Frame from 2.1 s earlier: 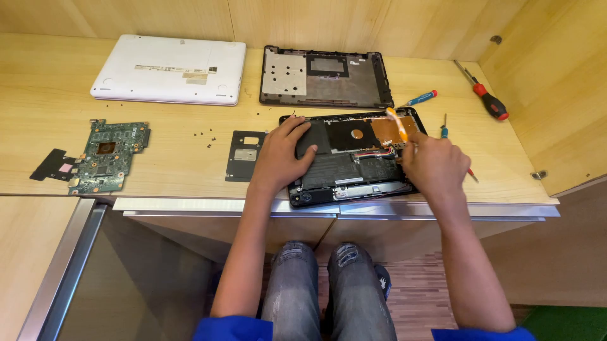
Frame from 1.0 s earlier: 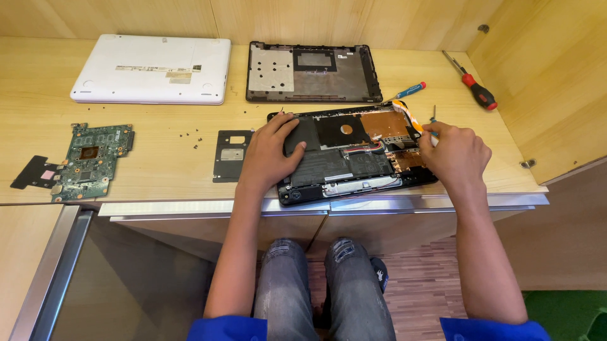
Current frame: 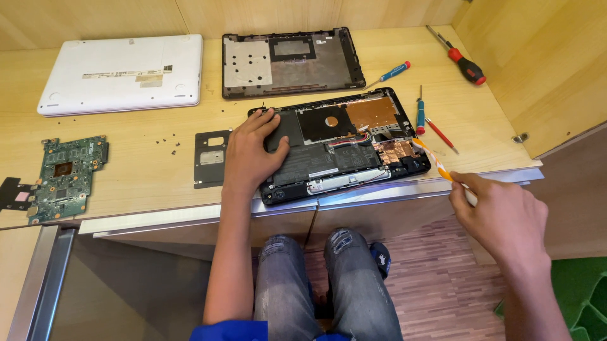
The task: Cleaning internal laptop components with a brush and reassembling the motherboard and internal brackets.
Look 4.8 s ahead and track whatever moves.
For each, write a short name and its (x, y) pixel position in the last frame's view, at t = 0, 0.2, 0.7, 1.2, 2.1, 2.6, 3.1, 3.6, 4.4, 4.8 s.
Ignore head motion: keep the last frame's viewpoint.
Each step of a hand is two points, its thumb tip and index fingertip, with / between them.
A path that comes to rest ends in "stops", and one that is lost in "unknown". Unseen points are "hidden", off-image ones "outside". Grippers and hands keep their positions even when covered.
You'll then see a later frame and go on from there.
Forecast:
orange and white toothbrush: (444, 171) (449, 182) (443, 191) (443, 212) (433, 215) (427, 214) (429, 213) (388, 211) (371, 210) (406, 204)
left hand: (285, 139)/(279, 117) (285, 139)/(279, 118) (285, 139)/(278, 117) (288, 136)/(280, 116) (279, 155)/(265, 139) (280, 155)/(266, 137) (278, 156)/(264, 138) stops
right hand: (460, 186)/(455, 179) (466, 203)/(460, 190) (450, 213)/(450, 197) (449, 234)/(453, 220) (442, 232)/(446, 222) (432, 231)/(436, 228) (435, 233)/(434, 225) (399, 232)/(390, 217) (380, 232)/(375, 219) (413, 224)/(405, 216)

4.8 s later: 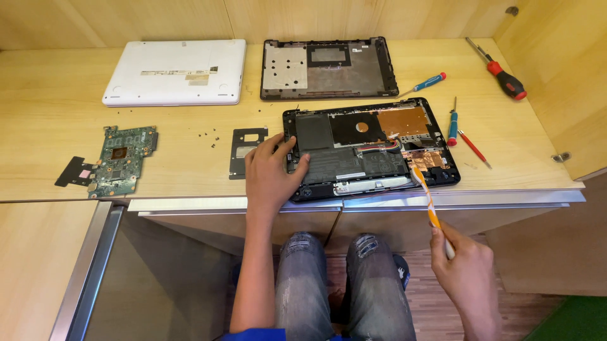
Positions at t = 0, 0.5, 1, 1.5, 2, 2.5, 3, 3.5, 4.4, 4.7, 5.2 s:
orange and white toothbrush: (432, 213) (369, 217) (475, 178) (505, 139) (489, 143) stops
left hand: (305, 156)/(295, 140) (306, 156)/(294, 139) (304, 155)/(293, 137) (346, 180)/(345, 165) (383, 186)/(385, 185) (374, 179)/(382, 181) (373, 183)/(377, 185) (362, 188)/(368, 186) (344, 183)/(351, 185) (338, 184)/(341, 188) (329, 186)/(333, 191)
right hand: (438, 234)/(431, 226) (376, 238)/(372, 239) (474, 204)/(482, 186) (506, 160)/(517, 143) (408, 182)/(406, 176) (408, 175)/(404, 174) (409, 176)/(404, 173) (405, 183)/(402, 176) (388, 192)/(370, 183) (387, 190)/(369, 182) (366, 194)/(356, 182)

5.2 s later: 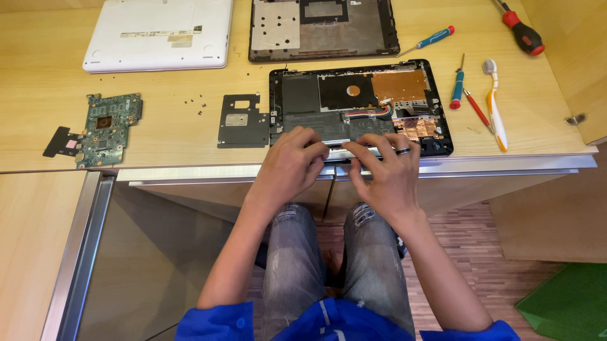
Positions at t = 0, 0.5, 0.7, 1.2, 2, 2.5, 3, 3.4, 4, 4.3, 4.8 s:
left hand: (318, 154)/(322, 159) (318, 153)/(322, 153) (317, 152)/(322, 151) (312, 155)/(315, 155) (312, 155)/(311, 156) (314, 148)/(308, 151) (308, 146)/(302, 150) (312, 147)/(305, 147) (303, 146)/(301, 146) (297, 137)/(296, 140) (309, 146)/(305, 142)
right hand: (357, 162)/(346, 149) (357, 154)/(346, 148) (357, 156)/(346, 149) (354, 160)/(337, 152) (353, 161)/(332, 151) stops

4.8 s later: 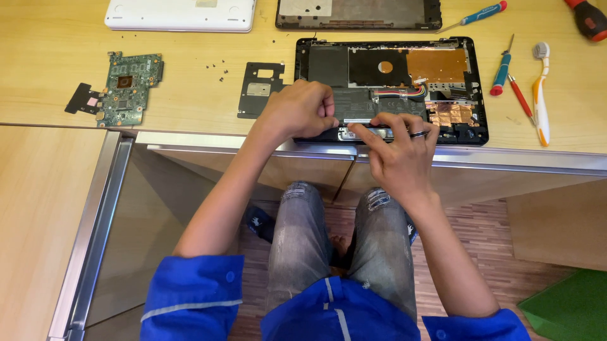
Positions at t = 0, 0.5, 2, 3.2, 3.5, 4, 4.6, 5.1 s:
left hand: (332, 122)/(328, 118) (338, 128)/(337, 87) (374, 119)/(379, 118) (376, 147)/(378, 134) (392, 150)/(397, 130) (394, 145)/(404, 126) (395, 143)/(404, 127) (390, 146)/(402, 131)
right hand: (378, 140)/(355, 130) (382, 145)/(357, 127) (425, 147)/(410, 129) (422, 151)/(412, 130) (425, 141)/(416, 128) (416, 126)/(419, 123) (416, 124)/(423, 125) (418, 129)/(426, 130)

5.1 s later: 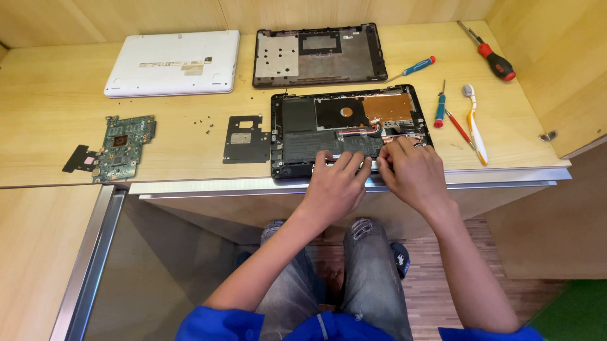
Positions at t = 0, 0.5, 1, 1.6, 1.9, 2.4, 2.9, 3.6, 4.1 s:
left hand: (358, 177)/(367, 164) (357, 179)/(367, 161) (356, 175)/(367, 161) (363, 176)/(376, 158) (363, 181)/(374, 163) (365, 176)/(379, 161) (369, 174)/(378, 161) (377, 179)/(382, 162) (373, 176)/(378, 159)
right hand: (382, 161)/(388, 162) (383, 158)/(386, 159) (383, 163)/(388, 162) (392, 163)/(398, 156) (396, 163)/(399, 156) (395, 162)/(400, 154) (391, 159)/(386, 148) (393, 157)/(393, 154) (393, 156)/(395, 153)

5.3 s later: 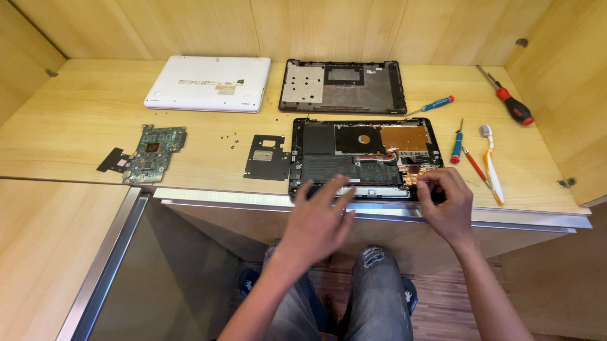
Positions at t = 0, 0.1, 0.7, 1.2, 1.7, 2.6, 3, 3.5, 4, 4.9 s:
large black metal plate with cutouts: (267, 157) (267, 157) (269, 158) (255, 148) (303, 207) (353, 157) (351, 156) (334, 203) (330, 202) (302, 233)
small black heatsink plate with pink pad: (116, 161) (116, 161) (116, 161) (116, 161) (116, 161) (107, 164) (90, 180) (77, 180) (241, 207) (287, 232)
left hand: (350, 214)/(355, 192) (295, 178)/(293, 160) (289, 172)/(245, 165) (250, 159)/(249, 149) (287, 206)/(294, 204) (114, 165)/(100, 168) (98, 182)/(74, 189) (90, 185)/(69, 178) (250, 212)/(262, 201) (259, 237)/(264, 211)
right hand: (419, 182)/(420, 181) (432, 178)/(432, 177) (439, 178)/(438, 179) (439, 178)/(439, 177) (306, 214)/(309, 194) (358, 163)/(359, 151) (355, 165)/(356, 154) (333, 200)/(337, 196) (336, 221)/(340, 211) (315, 235)/(311, 231)

